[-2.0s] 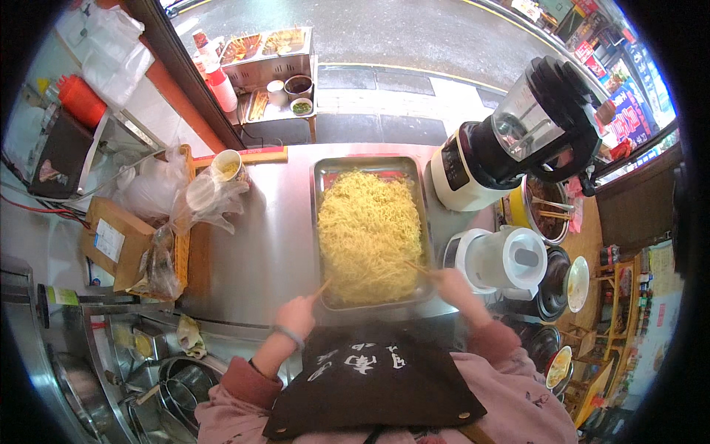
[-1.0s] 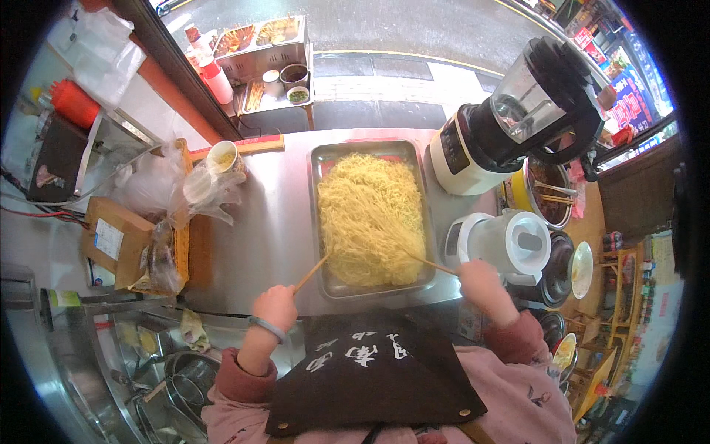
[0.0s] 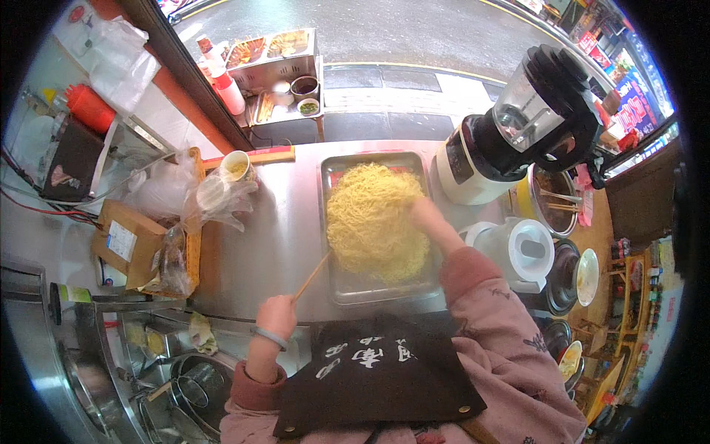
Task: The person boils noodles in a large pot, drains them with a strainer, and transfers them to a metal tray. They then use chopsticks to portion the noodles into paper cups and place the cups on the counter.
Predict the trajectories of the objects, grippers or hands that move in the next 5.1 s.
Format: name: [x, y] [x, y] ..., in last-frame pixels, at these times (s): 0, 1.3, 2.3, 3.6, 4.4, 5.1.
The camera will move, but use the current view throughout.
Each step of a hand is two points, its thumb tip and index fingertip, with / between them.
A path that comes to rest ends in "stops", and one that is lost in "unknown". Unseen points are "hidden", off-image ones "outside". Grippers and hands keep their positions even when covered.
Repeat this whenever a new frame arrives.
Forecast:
wooden chopstick: [312, 276] [346, 263] [316, 239] [300, 243] [322, 259] [333, 233]
wooden chopstick: [407, 203] [426, 244] [414, 261] [433, 213] [431, 240] [448, 204]
pile of yellow noodles: [375, 221] [380, 226] [375, 223] [376, 225] [379, 235] [384, 215]
left hand: [293, 303]/[293, 303] [332, 284]/[335, 273] [300, 266]/[301, 264] [281, 278]/[286, 275] [313, 277]/[313, 276] [321, 252]/[325, 242]
right hand: [415, 215]/[415, 217] [438, 253]/[433, 244] [431, 270]/[429, 271] [447, 228]/[450, 231] [435, 250]/[434, 252] [466, 213]/[464, 212]

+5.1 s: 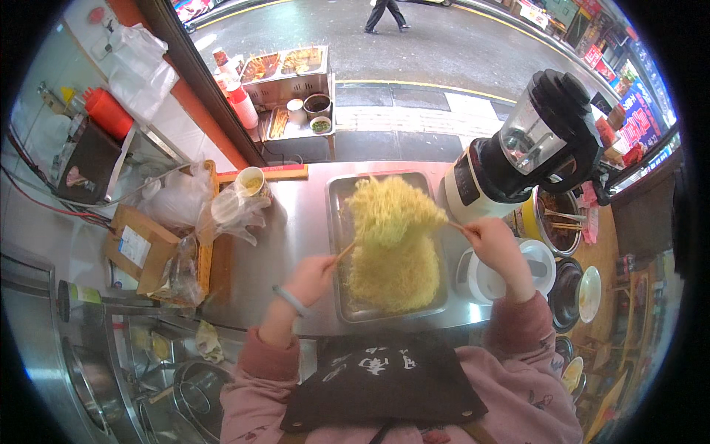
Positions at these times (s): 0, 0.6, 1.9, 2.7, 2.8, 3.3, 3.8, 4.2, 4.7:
wooden chopstick: [345, 251] [326, 266] [360, 259] [327, 301] [345, 303] [361, 270] [316, 285] [334, 231] [356, 253]
wooden chopstick: [455, 225] [381, 239] [451, 238] [454, 295] [433, 285] [460, 234] [432, 260] [436, 229] [416, 244]
pile of yellow noodles: [394, 235] [383, 247] [396, 228] [387, 247] [387, 247] [399, 218] [384, 246] [382, 245] [384, 253]
left hand: [333, 268]/[337, 260] [310, 293]/[309, 292] [348, 281]/[350, 269] [309, 316]/[310, 316] [335, 314]/[337, 312] [350, 291]/[352, 281] [298, 314]/[299, 312] [325, 255]/[325, 255] [350, 262]/[354, 258]
right hand: [472, 234]/[470, 233] [409, 242]/[411, 242] [464, 249]/[460, 242] [471, 305]/[473, 307] [447, 295]/[449, 295] [471, 250]/[468, 244] [443, 278]/[443, 281] [452, 250]/[451, 253] [424, 250]/[421, 247]

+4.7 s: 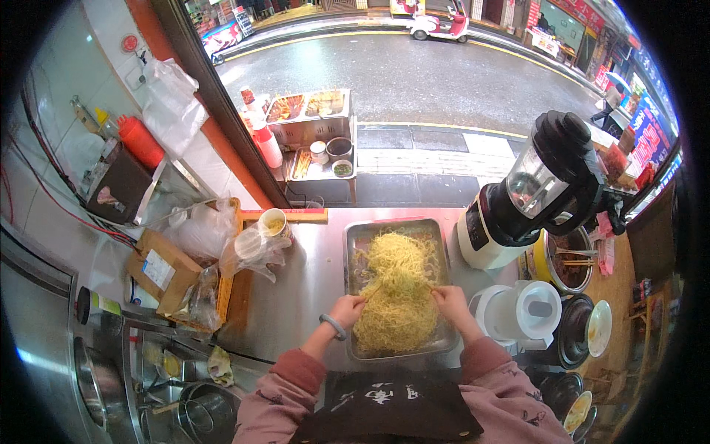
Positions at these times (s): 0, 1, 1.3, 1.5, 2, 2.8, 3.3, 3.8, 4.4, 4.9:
wooden chopstick: [369, 295] [338, 297] [344, 301] [339, 304] [373, 313] [342, 315] [344, 342] [372, 311] [329, 316] [345, 299]
wooden chopstick: [427, 287] [418, 266] [424, 280] [427, 289] [436, 303] [413, 337] [462, 333] [469, 294] [445, 292] [429, 290]
pile of yellow noodles: [396, 295] [396, 292] [394, 291] [394, 294] [394, 280] [399, 292] [399, 292] [407, 270] [395, 293] [397, 295]
left hand: [363, 303]/[367, 299] [325, 317]/[325, 318] [335, 319]/[335, 319] [329, 331]/[330, 330] [366, 327]/[369, 318] [324, 334]/[323, 335] [328, 359]/[330, 358] [358, 336]/[362, 322] [309, 347]/[311, 343] [333, 321]/[334, 319]
right hand: [434, 293]/[432, 290] [423, 284]/[423, 285] [430, 287]/[431, 289] [449, 308]/[451, 311] [444, 311]/[443, 310] [443, 337]/[444, 338] [467, 345]/[465, 345] [474, 307]/[470, 301] [438, 288]/[438, 290] [456, 311]/[458, 311]

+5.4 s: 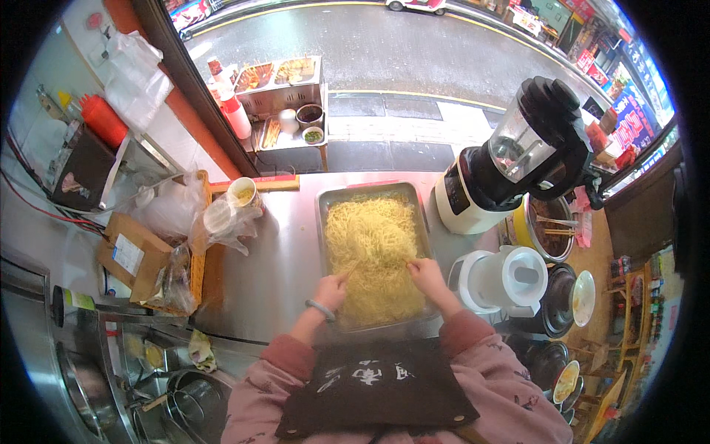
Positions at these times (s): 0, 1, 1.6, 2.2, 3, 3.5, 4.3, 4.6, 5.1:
wooden chopstick: [349, 270] [310, 280] [321, 270] [349, 283] [329, 316] [350, 292] [314, 311] [322, 325] [357, 293]
wooden chopstick: [404, 263] [403, 225] [404, 228] [401, 270] [440, 298] [450, 273] [429, 287] [451, 311] [433, 275]
pile of yellow noodles: [375, 256] [372, 262] [374, 261] [375, 256] [381, 261] [385, 241] [377, 263] [374, 263] [381, 259]
left hand: [343, 282]/[347, 274] [295, 303]/[297, 302] [309, 294]/[312, 289] [341, 297]/[344, 292] [316, 334]/[318, 332] [332, 322]/[338, 303] [297, 333]/[300, 329] [303, 348]/[309, 343] [349, 315]/[352, 300]
right hand: [411, 266]/[412, 265] [404, 252]/[405, 254] [412, 249]/[413, 252] [415, 277]/[415, 277] [455, 312]/[455, 314] [458, 291]/[456, 285] [436, 305]/[437, 305] [462, 318]/[463, 320] [440, 286]/[439, 283]

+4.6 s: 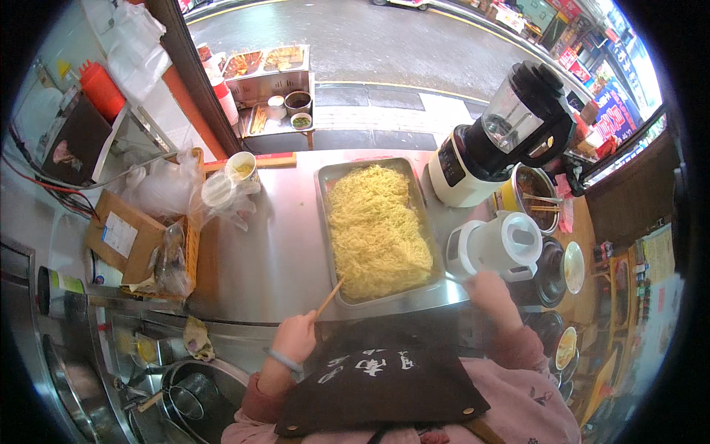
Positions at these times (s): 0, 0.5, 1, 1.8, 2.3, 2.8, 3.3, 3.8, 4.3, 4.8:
wooden chopstick: [330, 297] [366, 258] [389, 166] [416, 101] [423, 85] [370, 230] [333, 255] [344, 238] [357, 220] [360, 144]
wooden chopstick: [453, 279] [436, 240] [491, 141] [519, 83] [510, 78] [449, 203] [418, 251] [398, 232] [431, 199] [477, 127]
pile of yellow noodles: [378, 232] [388, 224] [435, 200] [454, 190] [456, 186] [406, 233] [385, 226] [375, 226] [393, 221] [422, 187]
left hand: [312, 322]/[316, 317] [360, 281]/[361, 266] [370, 194]/[373, 166] [388, 129]/[397, 106] [393, 119]/[405, 91] [357, 243]/[363, 233] [322, 267]/[325, 261] [343, 246]/[345, 239] [354, 232]/[357, 214] [343, 163]/[350, 144]
right hand: [465, 285]/[464, 287] [444, 250]/[442, 248] [509, 156]/[501, 151] [537, 98]/[527, 91] [534, 98]/[526, 93] [475, 200]/[472, 200] [441, 254]/[441, 254] [402, 236]/[404, 242] [436, 204]/[435, 204] [487, 137]/[483, 132]

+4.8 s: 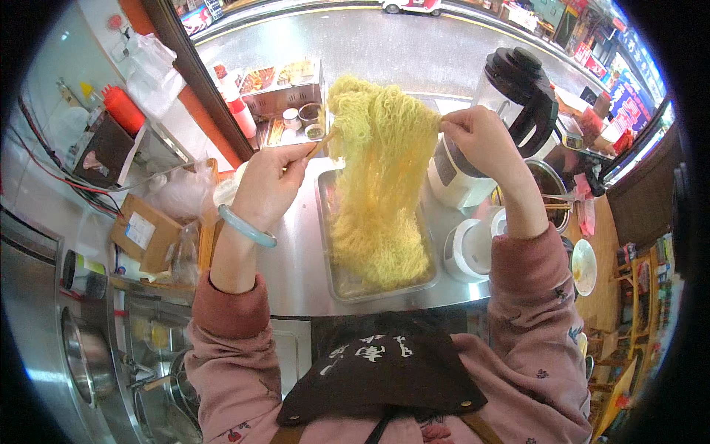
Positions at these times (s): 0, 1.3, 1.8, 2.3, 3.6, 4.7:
wooden chopstick: [318, 145] [337, 202] [310, 228] [318, 215] [337, 235] [338, 174]
wooden chopstick: [437, 119] [407, 186] [402, 207] [401, 209] [425, 243] [421, 158]
pile of yellow noodles: [379, 180] [376, 231] [369, 227] [371, 225] [372, 231] [373, 207]
left hand: [302, 162]/[311, 146] [310, 213]/[314, 212] [293, 251]/[297, 243] [307, 242]/[311, 235] [316, 246]/[323, 242] [327, 188]/[333, 171]
right hand: [447, 126]/[446, 123] [440, 177]/[442, 178] [405, 230]/[407, 232] [414, 219]/[418, 221] [443, 246]/[447, 248] [427, 165]/[428, 165]

